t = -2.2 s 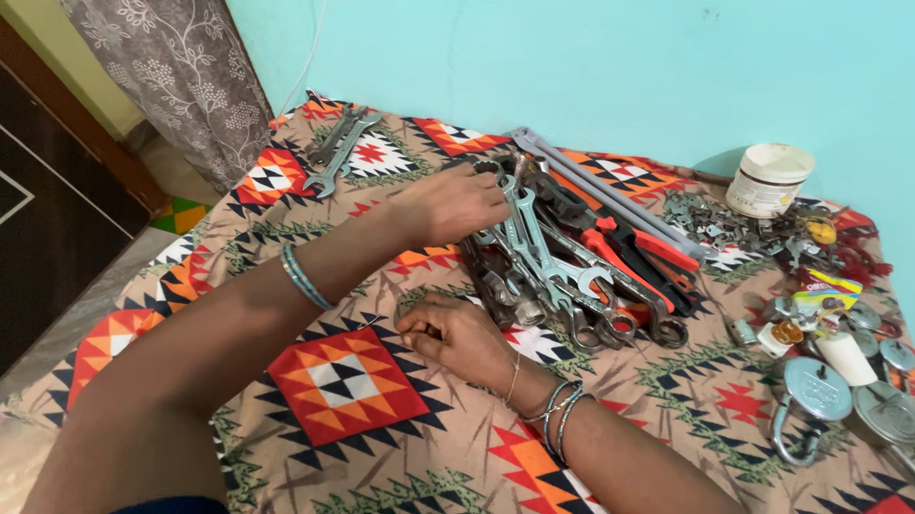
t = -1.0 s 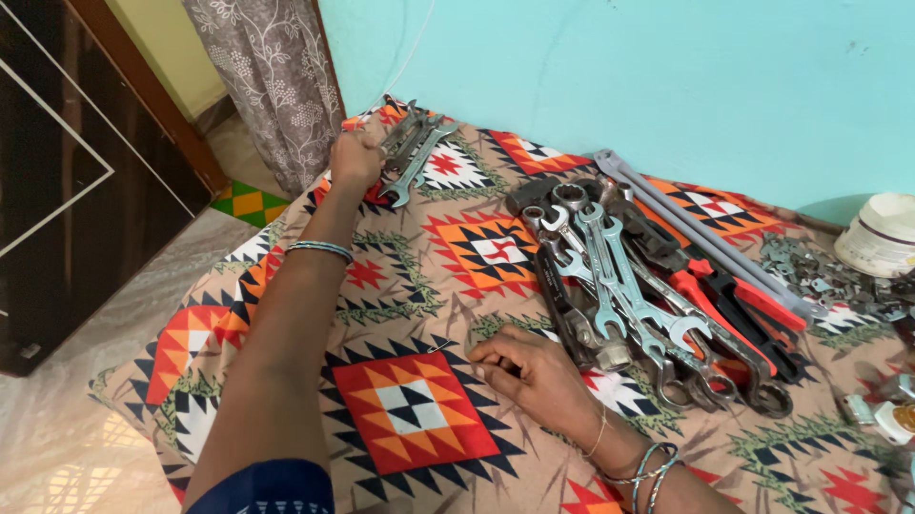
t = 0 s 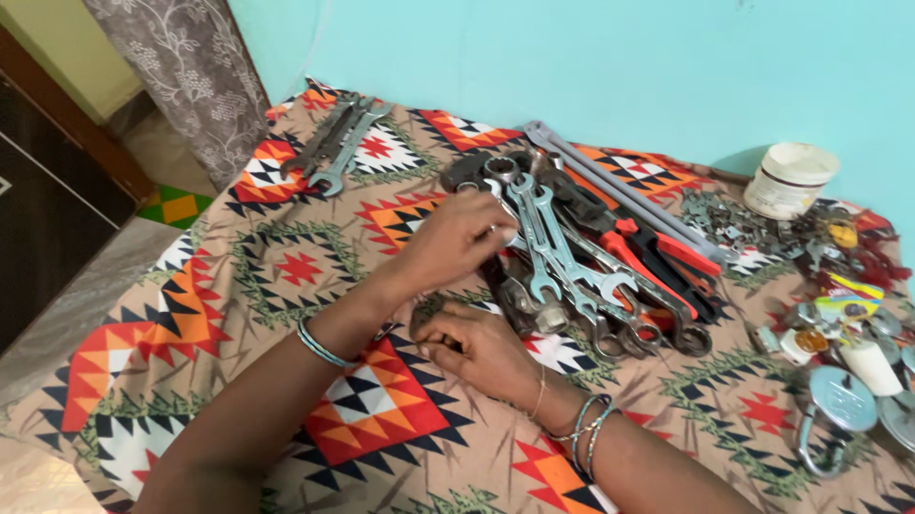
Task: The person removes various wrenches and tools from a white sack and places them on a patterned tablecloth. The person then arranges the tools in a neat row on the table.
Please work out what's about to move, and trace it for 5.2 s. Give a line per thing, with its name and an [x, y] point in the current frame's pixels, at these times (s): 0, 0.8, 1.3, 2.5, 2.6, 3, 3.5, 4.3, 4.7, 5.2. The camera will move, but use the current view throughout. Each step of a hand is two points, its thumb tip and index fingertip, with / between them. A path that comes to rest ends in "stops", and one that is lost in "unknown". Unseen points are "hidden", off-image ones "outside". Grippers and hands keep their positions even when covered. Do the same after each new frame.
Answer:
medium silver open-end wrench: [533, 240] [545, 236] [512, 168] [393, 204] [390, 203] [355, 160] [364, 149] [351, 122] [357, 126] [357, 126]
left hand: [503, 232]/[504, 226] [534, 262]/[541, 257] [513, 180]/[515, 167] [397, 212]/[398, 189] [394, 211]/[388, 192] [364, 187]/[354, 156] [353, 177]/[355, 147] [335, 142]/[330, 124] [450, 149]/[453, 138] [508, 210]/[524, 203]

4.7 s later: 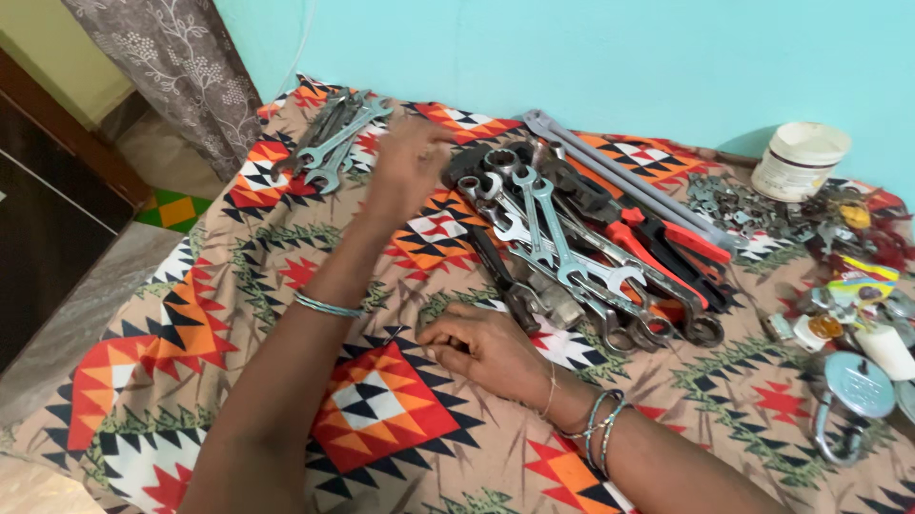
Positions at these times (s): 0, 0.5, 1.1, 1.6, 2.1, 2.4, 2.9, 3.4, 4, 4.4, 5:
shiny chrome combination wrench: [515, 216] [521, 218] [511, 184] [420, 126] [315, 126] [321, 129] [331, 122] stops
large silver open-end wrench: [555, 228] [555, 228] [555, 228] [555, 228] [555, 228] [555, 228] [555, 228] [555, 228] [563, 235] [580, 234] [450, 72]
left hand: [445, 150]/[447, 139] [507, 211]/[523, 202] [497, 184]/[506, 176] [385, 126]/[385, 115] [309, 142]/[300, 146] [313, 150]/[297, 126] [341, 147]/[338, 127] [534, 238]/[544, 226] [543, 249]/[544, 246] [559, 248]/[558, 235] [473, 124]/[476, 108]

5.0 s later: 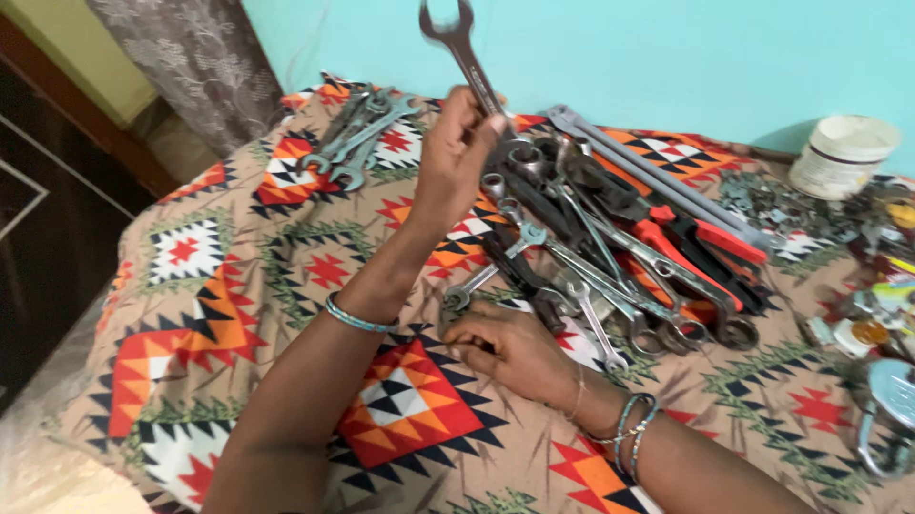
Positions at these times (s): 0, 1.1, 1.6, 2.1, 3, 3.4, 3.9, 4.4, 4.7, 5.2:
dark steel open-end wrench: hidden hidden hidden hidden hidden hidden [326, 145] [339, 127] [331, 134] [331, 134]
large silver open-end wrench: [473, 71] [334, 129] [338, 127] [349, 127] [342, 126] [341, 126] [352, 125] stops
left hand: [496, 123]/[498, 107] [333, 152]/[326, 125] [330, 155]/[337, 132] [360, 154]/[353, 138] [383, 162]/[359, 148] [356, 143]/[323, 134] [318, 157]/[314, 167] [333, 151]/[332, 143] [426, 144]/[427, 136] [527, 248]/[502, 232]

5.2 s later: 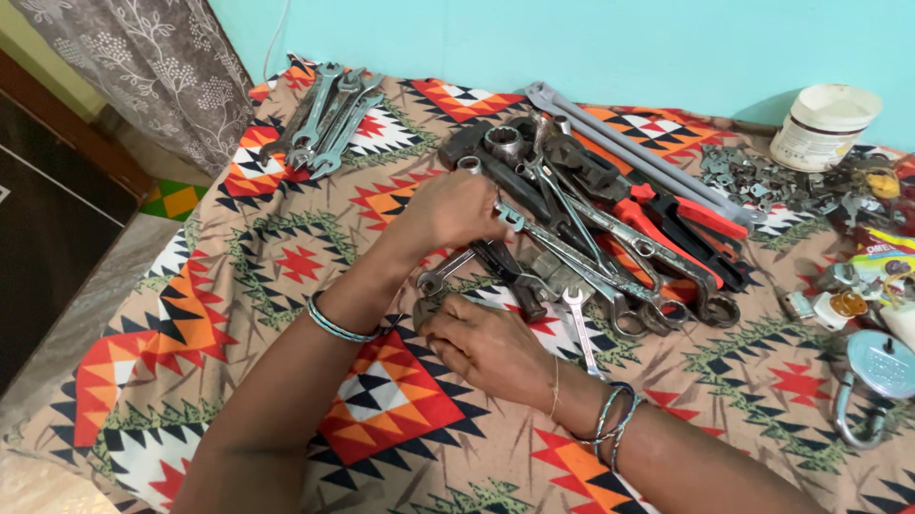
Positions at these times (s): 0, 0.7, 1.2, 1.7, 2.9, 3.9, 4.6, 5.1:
small silver open-end wrench: [469, 251] [417, 192] [276, 123] [307, 102] stops
slim steel wrench: [570, 214] [570, 214] [570, 214] [570, 214] [585, 223] [486, 135] [293, 111] [286, 120]
left hand: [503, 235]/[477, 219] [428, 162]/[422, 158] [304, 130]/[302, 126] [314, 129]/[316, 112] [554, 230]/[576, 217] [482, 129]/[480, 123] [317, 135]/[314, 114] [286, 109]/[287, 93]

